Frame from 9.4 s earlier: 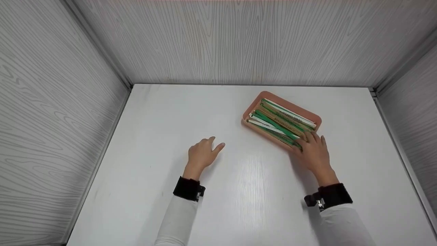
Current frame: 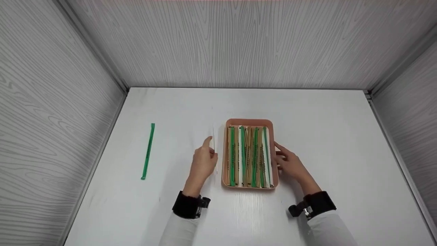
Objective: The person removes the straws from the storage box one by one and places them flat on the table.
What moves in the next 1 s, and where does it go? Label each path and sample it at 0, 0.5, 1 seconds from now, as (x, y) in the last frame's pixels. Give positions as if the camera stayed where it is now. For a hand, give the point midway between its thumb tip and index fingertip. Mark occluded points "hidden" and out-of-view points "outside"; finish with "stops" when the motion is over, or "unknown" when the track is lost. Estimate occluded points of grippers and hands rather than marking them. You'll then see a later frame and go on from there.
white wrapped straw: (214, 147) (171, 147) (156, 149)
left hand: (211, 142) (167, 146) (149, 152)

